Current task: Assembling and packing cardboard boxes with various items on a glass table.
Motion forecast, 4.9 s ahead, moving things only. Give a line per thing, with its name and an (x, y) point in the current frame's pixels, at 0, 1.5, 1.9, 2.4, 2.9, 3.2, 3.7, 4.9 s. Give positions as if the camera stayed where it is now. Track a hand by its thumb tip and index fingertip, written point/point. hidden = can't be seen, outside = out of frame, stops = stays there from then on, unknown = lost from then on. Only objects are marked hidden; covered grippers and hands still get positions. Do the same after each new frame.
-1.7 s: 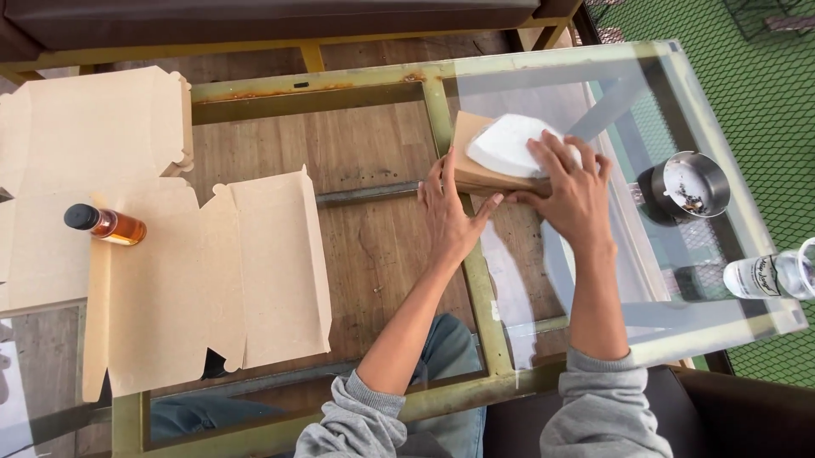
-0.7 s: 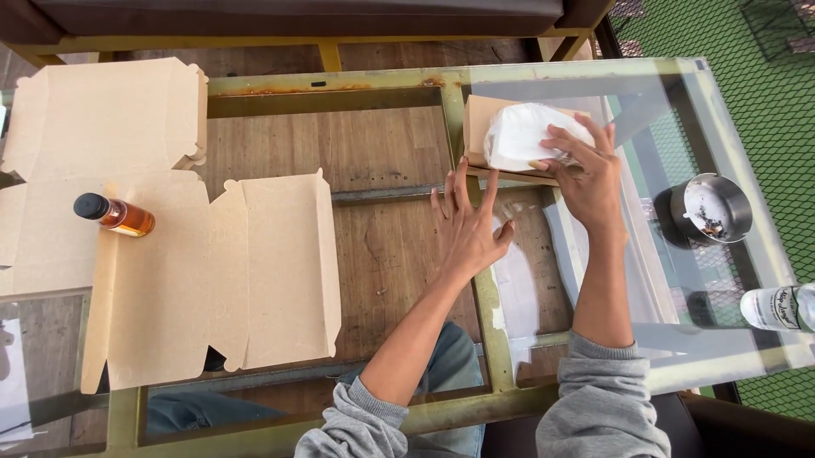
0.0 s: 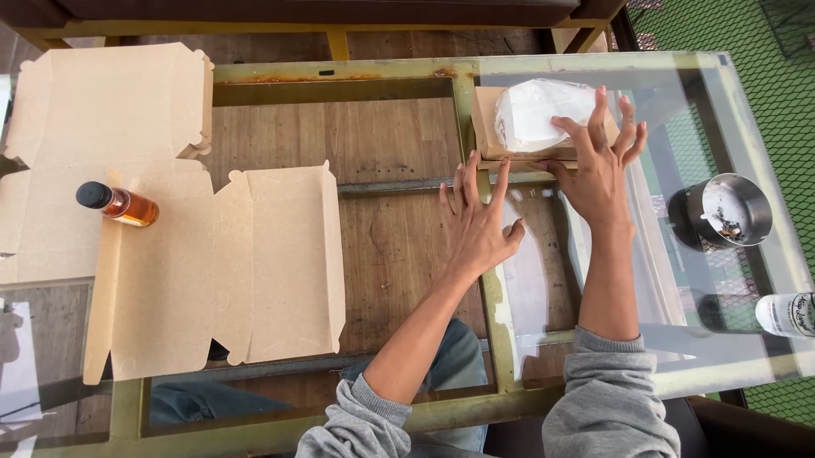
white plastic-wrapped packet: (545, 114) (555, 123) (553, 119) (551, 109) (563, 120) (562, 113) (564, 106) (570, 108)
right hand: (536, 159)/(556, 122) (549, 142)/(558, 123) (561, 148)/(579, 115) (509, 158)/(532, 120) (543, 184)/(562, 139) (562, 161)/(571, 129) (546, 151)/(563, 126) (563, 156)/(581, 130)

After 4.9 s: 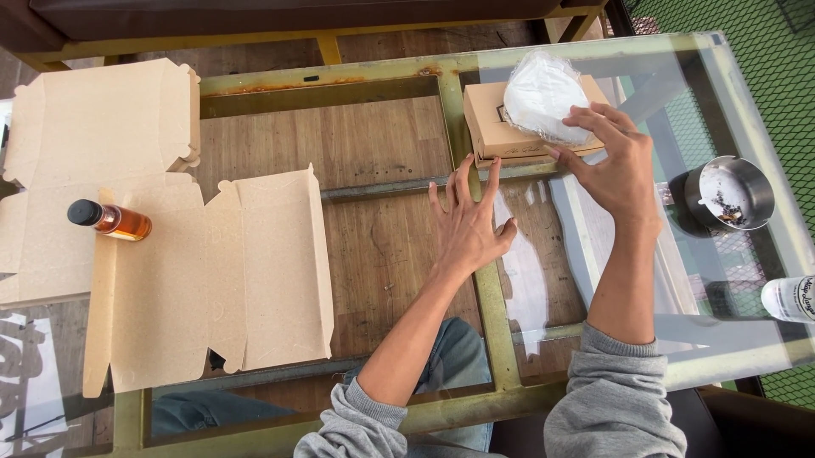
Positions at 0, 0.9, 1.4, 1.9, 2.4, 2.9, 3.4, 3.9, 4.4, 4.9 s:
closed brown cardboard box: (535, 121) (535, 123) (539, 123) (539, 123) (539, 123) (538, 121) (536, 111) (535, 102) (537, 94) (537, 94)
left hand: (514, 224)/(498, 159) (514, 223)/(499, 159) (510, 211)/(507, 178) (498, 210)/(496, 209) (494, 195)/(491, 203) (506, 197)/(497, 188) (506, 196)/(497, 187) (504, 195)/(497, 191) (501, 204)/(495, 193) (490, 426)/(507, 386)
right hand: (550, 148)/(567, 121) (557, 165)/(578, 126) (598, 124)/(609, 121) (541, 202)/(547, 190) (493, 209)/(515, 166) (494, 202)/(511, 161) (499, 195)/(514, 149) (497, 191)/(515, 144) (453, 306)/(478, 276) (451, 347)/(460, 320)

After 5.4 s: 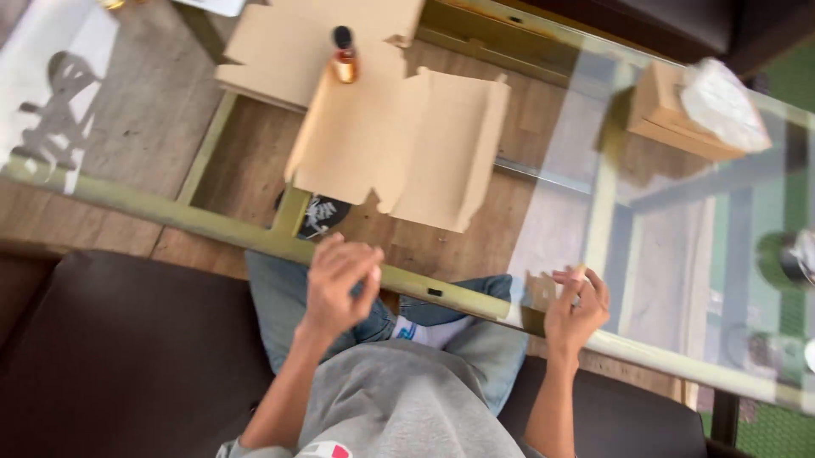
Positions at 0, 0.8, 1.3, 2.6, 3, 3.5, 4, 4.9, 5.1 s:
amber bottle with black cap: (344, 57) (344, 57) (355, 33) (324, 13) (324, 13) hidden hidden hidden hidden
creased unfolded cardboard box blank: (397, 140) (397, 140) (397, 134) (438, 166) (461, 174) (486, 189) (488, 193) (495, 196) (495, 198)
left hand: (382, 270)/(386, 254) (304, 175)/(283, 141) (298, 179)/(293, 150) (343, 225)/(339, 209) (373, 232)/(365, 205) (402, 235)/(403, 229) (416, 252)/(416, 226) (414, 259)/(418, 225) (413, 259)/(418, 226)
right hand: (576, 272)/(551, 280) (338, 73)/(368, 44) (330, 22)/(351, 24) (451, 210)/(474, 191) (537, 211)/(567, 188) (574, 220)/(590, 202) (570, 229)/(583, 209) (592, 236)/(597, 228) (594, 239)/(596, 232)

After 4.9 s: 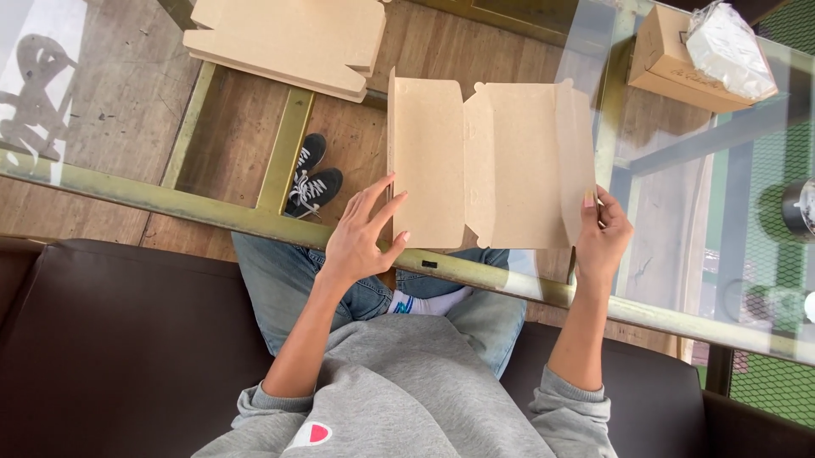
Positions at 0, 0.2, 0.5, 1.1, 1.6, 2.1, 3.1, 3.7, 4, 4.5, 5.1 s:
creased unfolded cardboard box blank: (489, 163) (489, 165) (487, 166) (476, 166) (476, 173) (489, 168) (500, 171) (477, 182) (473, 167) (477, 159) (472, 155)
left hand: (407, 232)/(408, 196) (405, 232)/(409, 197) (404, 233)/(408, 199) (399, 228)/(407, 198) (402, 227)/(403, 188) (415, 245)/(411, 200) (433, 205)/(420, 162) (410, 123)/(432, 90) (456, 109)/(474, 83) (471, 109)/(470, 67) (462, 104)/(471, 74)
right hand: (591, 199)/(596, 191) (593, 202)/(594, 195) (600, 203)/(589, 203) (520, 211)/(555, 191) (529, 217)/(561, 202) (574, 193)/(586, 178) (435, 273)/(431, 249) (511, 277)/(551, 246) (472, 257)/(501, 231) (458, 241)/(483, 213) (425, 265)/(438, 214)

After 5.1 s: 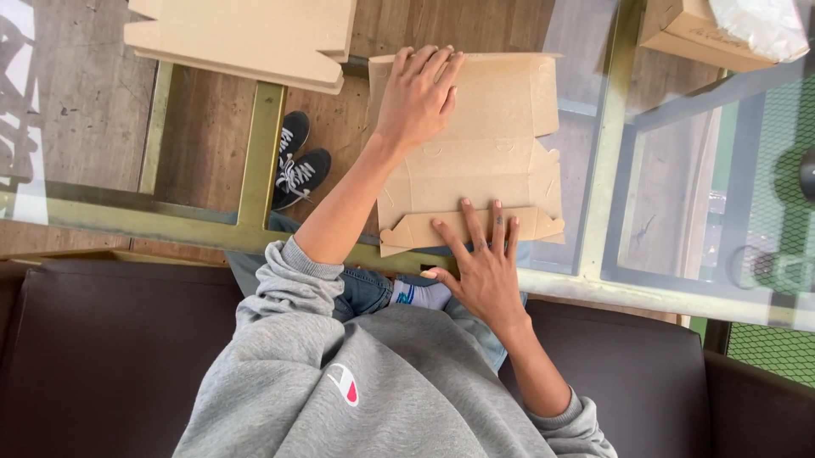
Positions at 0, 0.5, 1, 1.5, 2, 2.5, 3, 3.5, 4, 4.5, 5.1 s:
creased unfolded cardboard box blank: (467, 150) (469, 164) (471, 168) (472, 167) (474, 158) (480, 162) (481, 158) (480, 160) (480, 160) (478, 165) (470, 178)
left hand: (453, 88)/(460, 54) (458, 100)/(463, 89) (464, 99)/(471, 89) (468, 112)/(469, 78) (474, 101)/(475, 67) (474, 112)/(484, 62) (476, 111)/(466, 51) (481, 114)/(476, 59) (486, 113)/(491, 67) (485, 110)/(460, 55) (466, 78)/(457, 79)
right hand: (424, 276)/(434, 220) (530, 160)/(523, 134) (481, 122)/(496, 86) (474, 115)/(486, 83) (485, 98)/(491, 66) (486, 107)/(488, 74) (487, 92)/(501, 63) (495, 90)/(499, 69) (502, 82)/(501, 68) (499, 82)/(518, 60) (498, 82)/(509, 81)

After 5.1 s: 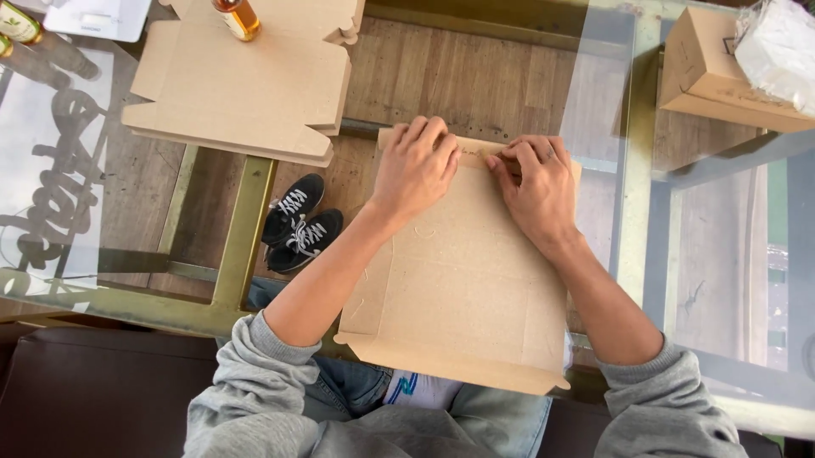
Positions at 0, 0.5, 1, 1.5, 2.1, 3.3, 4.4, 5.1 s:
left hand: (456, 153)/(447, 153) (453, 154)/(458, 149) (456, 156)/(442, 140) (453, 159)/(465, 151) (457, 156)/(443, 149) (458, 161)/(457, 147) stops
right hand: (491, 157)/(504, 155) (490, 158)/(494, 148) (493, 159)/(514, 152) (493, 158)/(492, 150) (492, 160)/(509, 156) (500, 154)/(518, 144) (501, 154)/(496, 147) (510, 153)/(501, 144)

